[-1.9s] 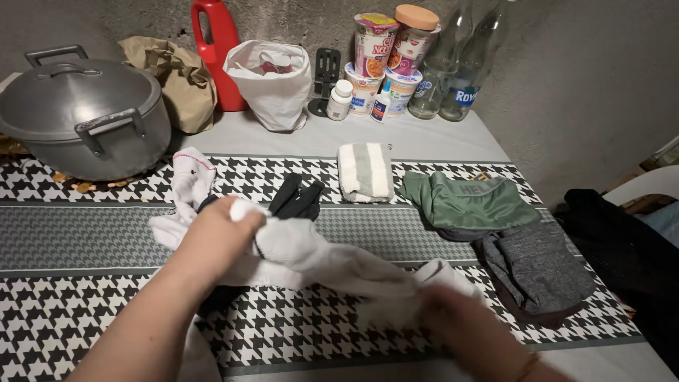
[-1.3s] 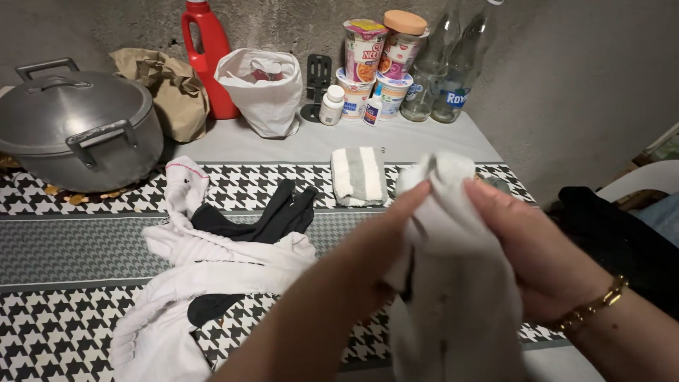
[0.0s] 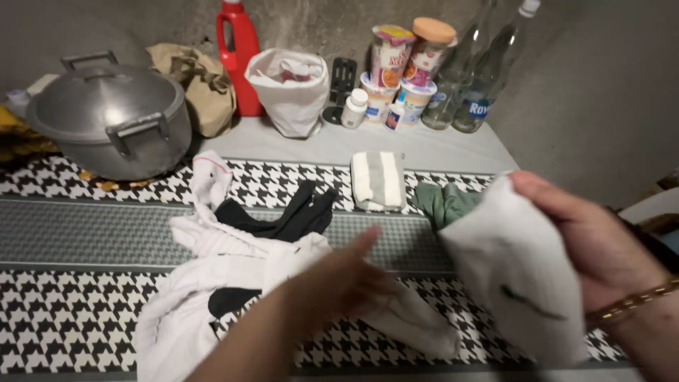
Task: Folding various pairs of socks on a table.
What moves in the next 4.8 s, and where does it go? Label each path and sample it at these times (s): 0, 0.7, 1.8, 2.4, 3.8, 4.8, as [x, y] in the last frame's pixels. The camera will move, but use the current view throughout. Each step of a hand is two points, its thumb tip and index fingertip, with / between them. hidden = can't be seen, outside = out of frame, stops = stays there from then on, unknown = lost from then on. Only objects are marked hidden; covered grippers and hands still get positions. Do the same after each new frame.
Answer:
white Nike sock: [515, 265] [360, 194] [576, 198] [523, 253] [559, 188] [432, 177]
white Nike sock: [403, 316] [403, 316] [372, 297] [349, 221] [378, 133] [361, 193]
left hand: [372, 233]/[392, 283] [303, 126]/[330, 128] [296, 277]/[283, 278] [367, 129]/[377, 143] [380, 75]/[386, 77] [433, 31]/[444, 50]
right hand: [528, 181]/[506, 185] [425, 281]/[419, 282] [619, 128]/[592, 118] [520, 167]/[493, 130] [505, 66]/[489, 41] [477, 48]/[469, 40]

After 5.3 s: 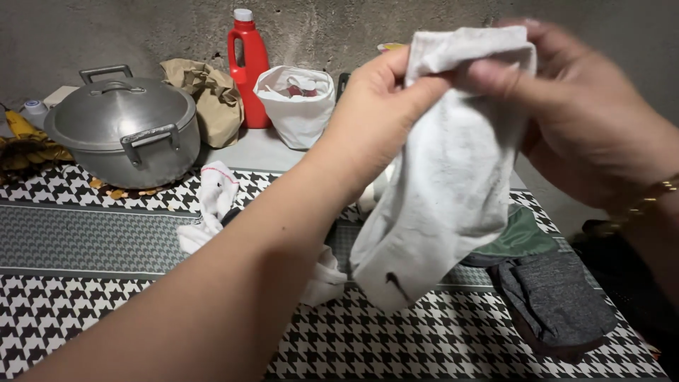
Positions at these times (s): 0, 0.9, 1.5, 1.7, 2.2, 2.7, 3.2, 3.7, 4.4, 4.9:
white Nike sock: [451, 175] [431, 200] [437, 238] [410, 256] [404, 268] [407, 249] [416, 237] [427, 212] [441, 197] [450, 216]
white Nike sock: [377, 228] [368, 231] [387, 217] hidden hidden hidden hidden hidden hidden hidden
left hand: [447, 81]/[454, 58] [440, 134]/[443, 110] [417, 132]/[453, 153] [411, 179]/[419, 177] [410, 177]/[435, 212] [410, 195]/[415, 186] [406, 195]/[425, 203] [409, 207]/[416, 206] [418, 198]/[411, 190] [411, 216]/[428, 223]
right hand: [503, 59]/[502, 24] [487, 116]/[463, 93] [472, 154]/[460, 134] [449, 211]/[431, 189] [434, 209]/[431, 188] [435, 199]/[421, 204] [429, 226]/[428, 204] [433, 219]/[431, 196] [445, 211]/[442, 179] [465, 225]/[456, 198]

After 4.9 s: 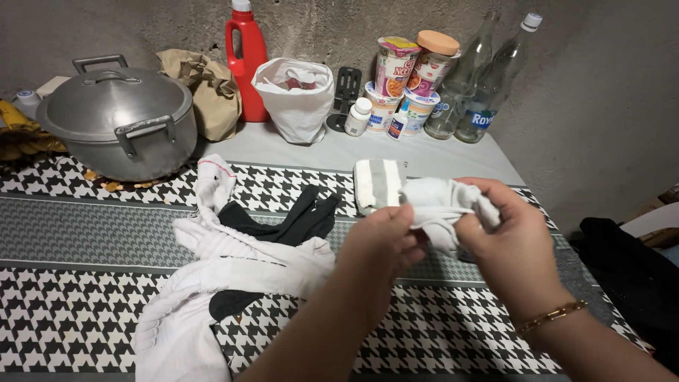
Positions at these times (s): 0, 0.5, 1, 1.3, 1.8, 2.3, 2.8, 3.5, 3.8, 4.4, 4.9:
white Nike sock: [446, 210] [445, 225] [438, 263] [437, 251] [424, 247] [444, 223] [419, 236] [413, 280] [424, 288] [427, 274] [436, 283]
left hand: [407, 209]/[423, 217] [398, 189]/[424, 193] [400, 188]/[420, 236] [430, 196]/[437, 231] [361, 176]/[385, 221] [395, 206]/[427, 232] [398, 208]/[404, 209] [392, 235]/[395, 247] [409, 238]/[403, 247] [400, 267]/[370, 240] [326, 290]/[316, 271]
right hand: [460, 219]/[452, 192] [474, 216]/[462, 196] [451, 240]/[418, 244] [447, 205]/[435, 215] [445, 236]/[420, 204] [478, 212]/[481, 179] [444, 220]/[432, 213] [424, 265]/[419, 251] [414, 279]/[407, 286] [436, 272]/[426, 264] [454, 269]/[468, 254]

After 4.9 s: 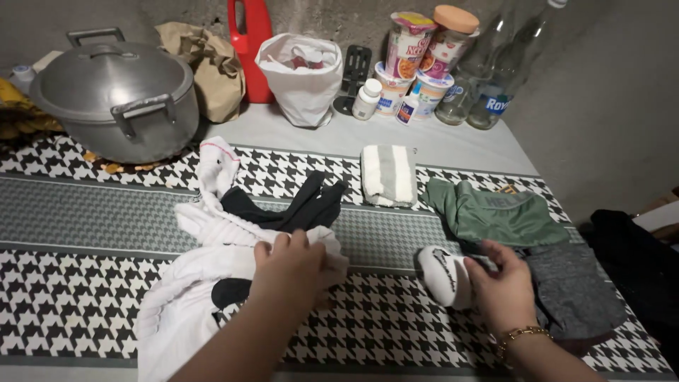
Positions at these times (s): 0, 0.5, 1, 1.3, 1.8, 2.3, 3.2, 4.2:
white Nike sock: [443, 276] [449, 287] [463, 314] stops
long white sock with pink toe seam: [191, 276] [182, 285] [359, 288] [413, 286] [400, 286] [345, 270] [379, 283] [427, 280]
left hand: [332, 282]/[322, 262] [312, 254]/[311, 253] [367, 293]/[366, 266] [350, 323]/[355, 315] [284, 226]/[298, 251] [331, 184]/[368, 214] [365, 229]/[388, 224] [445, 264]/[442, 252]
right hand: [464, 263]/[479, 247] [421, 241]/[415, 226] [439, 162]/[420, 173] [559, 115]/[537, 135] [539, 170]/[523, 184] [351, 262]/[361, 228] [394, 268]/[395, 250] [450, 243]/[439, 198]

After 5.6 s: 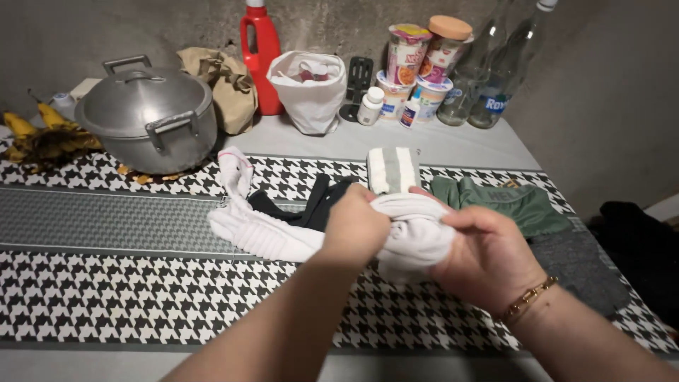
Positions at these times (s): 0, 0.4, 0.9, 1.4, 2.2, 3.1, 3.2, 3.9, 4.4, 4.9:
long white sock with pink toe seam: [412, 236] [432, 254] [402, 279] [430, 272] [428, 258] [439, 255] [439, 258] [432, 270] [423, 276] [435, 256]
left hand: [376, 216]/[373, 201] [418, 246]/[409, 219] [369, 261]/[365, 249] [426, 275]/[417, 238] [446, 281]/[418, 253] [463, 278]/[438, 248] [466, 286]/[425, 253] [440, 273]/[440, 265] [404, 257]/[395, 262] [433, 264]/[438, 258]
right hand: [446, 215]/[399, 195] [423, 244]/[437, 206] [420, 279]/[391, 232] [425, 268]/[426, 227] [421, 270]/[423, 229] [433, 261]/[433, 216] [438, 257]/[433, 228] [434, 274]/[431, 228] [433, 274]/[404, 238] [454, 236]/[452, 203]

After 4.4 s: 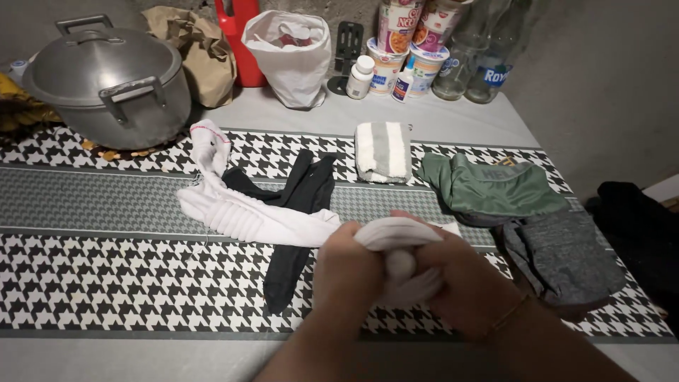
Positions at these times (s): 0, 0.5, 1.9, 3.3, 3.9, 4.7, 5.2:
long white sock with pink toe seam: [401, 260] [416, 239] [377, 217] [370, 261] [390, 247] [384, 239] [384, 231]
left hand: [380, 240]/[372, 246] [411, 248]/[419, 241] [304, 194]/[320, 207] [275, 154]/[288, 145] [372, 170]/[378, 181] [367, 185]/[362, 176] [379, 166]/[381, 163]
right hand: [412, 259]/[383, 220] [437, 217]/[438, 183] [486, 183]/[460, 180] [466, 192]/[456, 185] [409, 149]/[409, 156] [432, 151]/[402, 154] [435, 158]/[417, 138]

